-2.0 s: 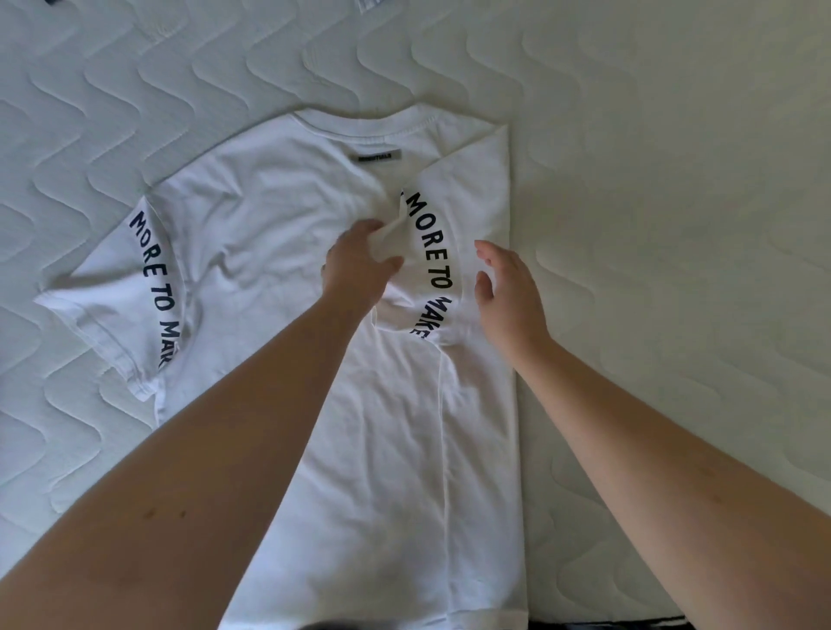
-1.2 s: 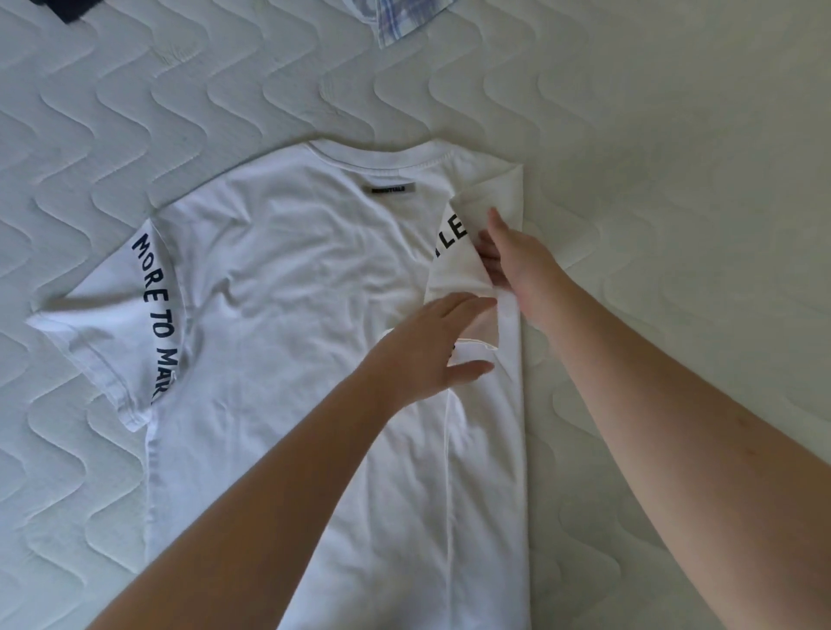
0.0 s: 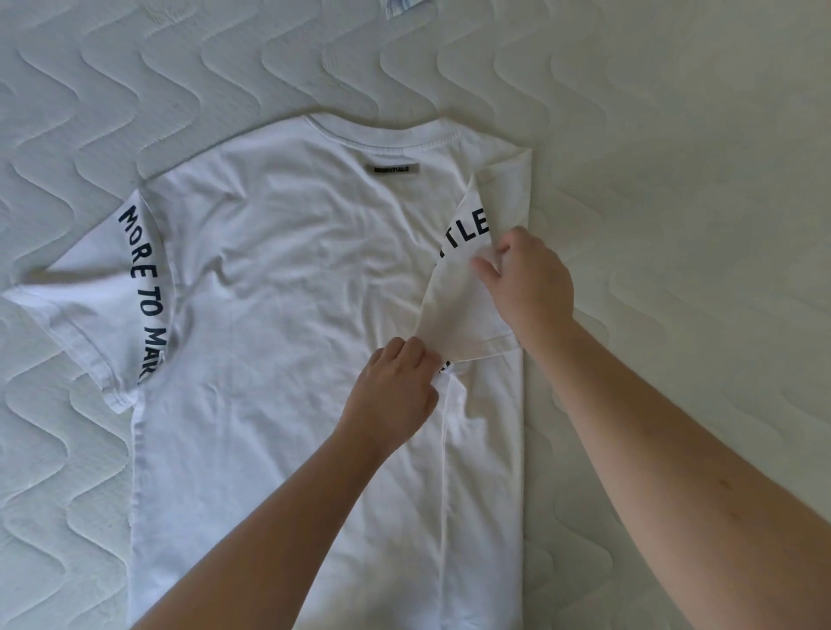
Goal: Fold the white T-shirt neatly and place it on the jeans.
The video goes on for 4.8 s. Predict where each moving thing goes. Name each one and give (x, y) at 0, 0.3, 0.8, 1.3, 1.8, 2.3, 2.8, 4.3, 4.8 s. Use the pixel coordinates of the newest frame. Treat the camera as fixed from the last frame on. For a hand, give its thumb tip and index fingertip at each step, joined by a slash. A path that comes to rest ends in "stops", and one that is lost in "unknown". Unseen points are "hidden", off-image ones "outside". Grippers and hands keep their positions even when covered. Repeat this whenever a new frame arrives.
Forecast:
white T-shirt with black lettering: (334, 364) (333, 362) (332, 359) (335, 348) (332, 345) (337, 341) (336, 350) (362, 372) (362, 372)
left hand: (422, 381)/(429, 368) (442, 340)/(436, 318) (446, 356)/(447, 312) (446, 357)/(442, 307) (470, 390)/(454, 398) (469, 466)/(457, 457) (454, 579)/(454, 572) (211, 415)/(218, 398) (86, 369)/(54, 362)
right hand: (479, 257)/(506, 248) (445, 240)/(444, 200) (456, 229)/(484, 176) (483, 366)/(486, 325) (504, 417)/(520, 403) (494, 460)/(514, 458) (485, 587)/(495, 568) (310, 414)/(308, 396) (207, 288)/(209, 273)

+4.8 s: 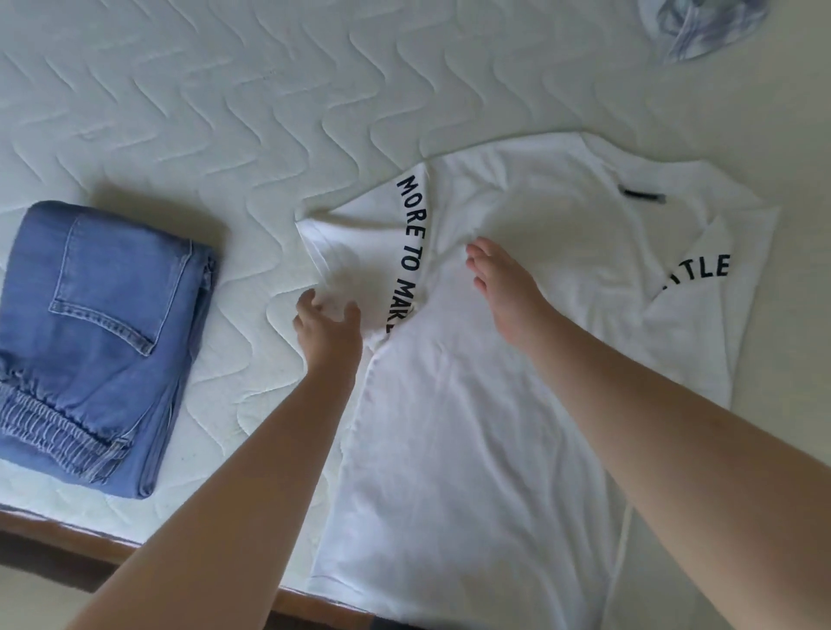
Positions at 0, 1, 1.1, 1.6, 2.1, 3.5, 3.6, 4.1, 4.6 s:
white T-shirt with black lettering: (526, 370) (541, 366) (538, 361) (568, 371) (570, 369) (552, 376) (554, 371) (567, 366) (581, 368)
left hand: (350, 303)/(317, 290) (393, 237)/(381, 221) (404, 228)/(395, 206) (545, 289)/(578, 256) (455, 212)/(480, 176) (457, 275)/(441, 265) (449, 301)/(433, 292) (385, 405)/(396, 416) (413, 469)/(415, 475)
right hand: (470, 259)/(463, 247) (512, 144)/(499, 145) (513, 156)/(500, 158) (582, 135)/(532, 184) (526, 202)/(556, 210) (603, 259)/(612, 245) (613, 262)/(632, 246) (431, 370)/(448, 379) (477, 398)/(471, 409)

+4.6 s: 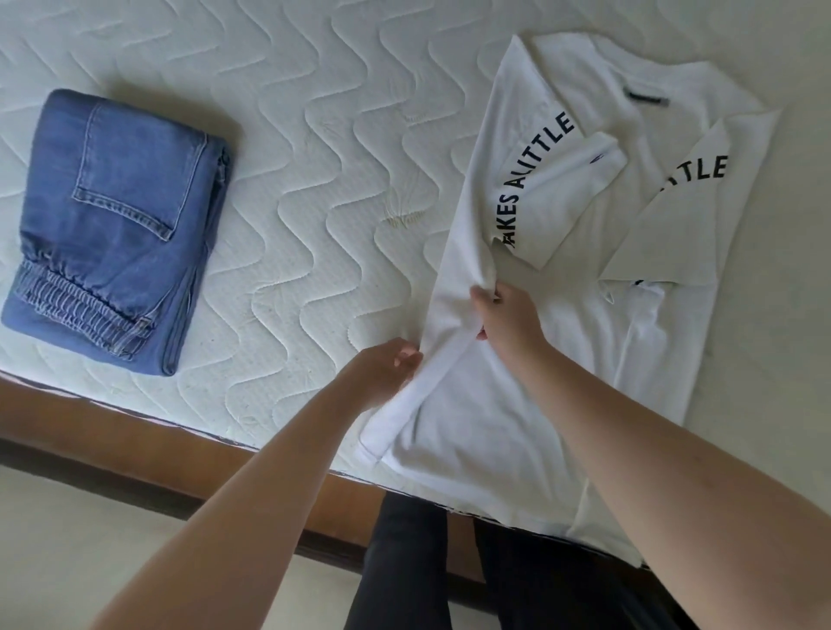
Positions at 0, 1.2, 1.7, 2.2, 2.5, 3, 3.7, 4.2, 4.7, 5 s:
white T-shirt with black lettering: (578, 286) (580, 290) (581, 305) (575, 297) (572, 299) (571, 304) (573, 301) (572, 292) (587, 282) (583, 278)
left hand: (415, 355)/(417, 362) (418, 432)/(407, 429) (398, 482)/(398, 484) (383, 489)/(384, 471) (377, 492)/(383, 483) (388, 460)/(386, 451) (401, 446)/(391, 436) (451, 335)/(438, 301) (507, 288)/(485, 259) (507, 297)/(487, 265)
right hand: (476, 287)/(471, 300) (440, 447)/(446, 434) (450, 449)/(453, 445) (450, 470)/(459, 468) (447, 482)/(447, 492) (450, 489)/(453, 498) (460, 412)/(473, 445) (507, 323)/(509, 329) (547, 235)/(555, 244) (591, 224)/(590, 230)

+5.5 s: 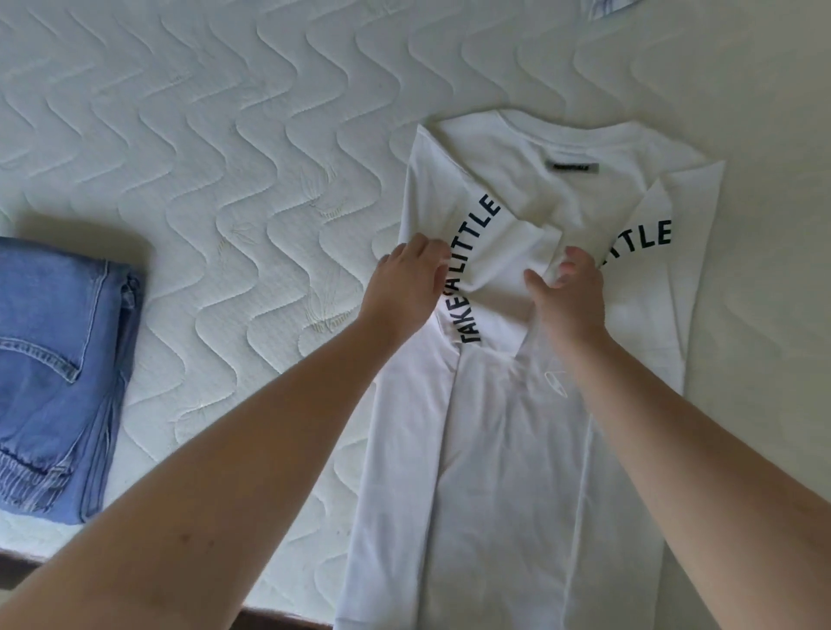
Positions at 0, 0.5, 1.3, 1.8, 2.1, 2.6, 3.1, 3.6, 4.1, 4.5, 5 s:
white T-shirt with black lettering: (526, 370) (533, 363) (536, 356) (534, 360) (531, 358) (529, 365) (527, 370) (529, 369) stops
left hand: (438, 266)/(441, 257) (439, 158)/(443, 148) (427, 138)/(430, 135) (449, 227)/(422, 225) (430, 244)/(418, 256) (445, 308)/(425, 295) (429, 305)/(423, 341) (407, 245)/(400, 238) (428, 132)/(412, 155) (419, 121)/(417, 137) (425, 254)/(415, 249)
right hand: (526, 269)/(565, 249) (529, 241)/(539, 266) (476, 314)/(459, 290) (489, 334)/(513, 280) (509, 325)/(514, 325) (498, 336)/(501, 346) (494, 318)/(504, 335) (471, 300)/(499, 270) (460, 235)/(468, 221) (460, 240)/(469, 239) (493, 301)/(509, 312)

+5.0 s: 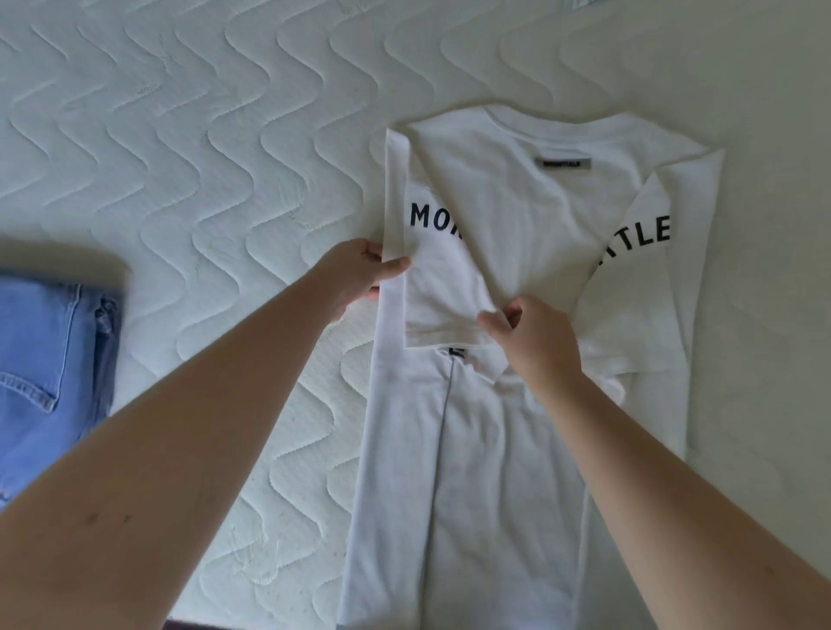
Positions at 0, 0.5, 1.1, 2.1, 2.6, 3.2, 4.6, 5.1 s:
white T-shirt with black lettering: (528, 377) (523, 383) (516, 396) (518, 426) (529, 443) (540, 471) outside outside
left hand: (411, 264)/(401, 259) (371, 391)/(368, 421) (380, 502)/(373, 509) outside outside outside outside (304, 614)/(365, 602)
right hand: (484, 311)/(502, 321) (435, 428)/(446, 422) (414, 530)/(425, 558) outside outside outside outside outside

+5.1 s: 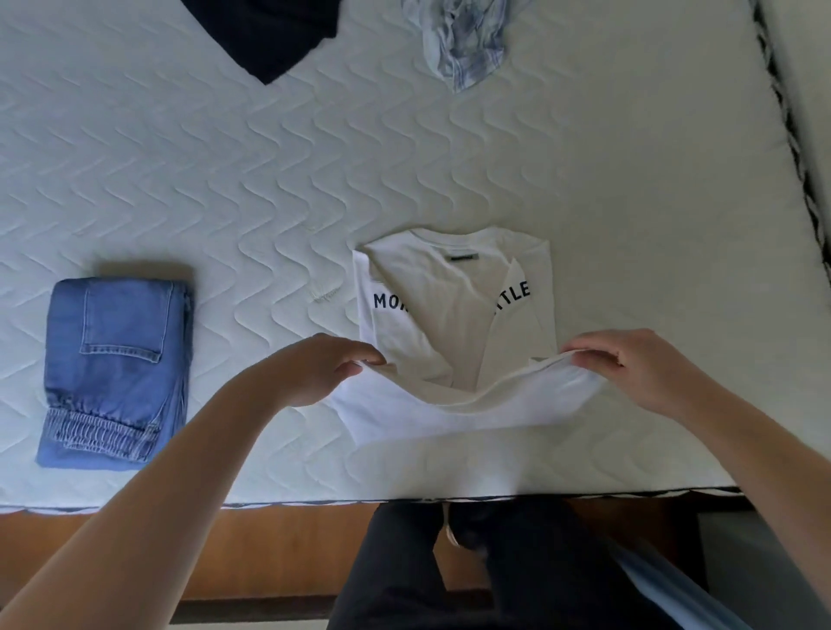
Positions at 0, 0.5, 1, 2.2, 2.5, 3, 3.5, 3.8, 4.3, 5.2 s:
white T-shirt with black lettering: (457, 357) (462, 320) (458, 317) (460, 308) (471, 225) (456, 209) (451, 273) stops
left hand: (356, 362)/(382, 359) (376, 271)/(388, 274) (379, 246)/(379, 244) (386, 250)/(380, 239) (379, 198)/(381, 190) (344, 256)/(367, 233) (375, 381)/(381, 345) (357, 327)/(347, 327) (365, 317)/(363, 321) (361, 312)/(361, 312)
right hand: (576, 359)/(562, 355) (539, 263)/(534, 261) (522, 236)/(522, 238) (521, 249)/(531, 236) (561, 198)/(568, 181) (575, 265)/(556, 243) (533, 389)/(526, 352) (548, 339)/(552, 332) (542, 327)/(543, 330) (529, 320)/(527, 329)

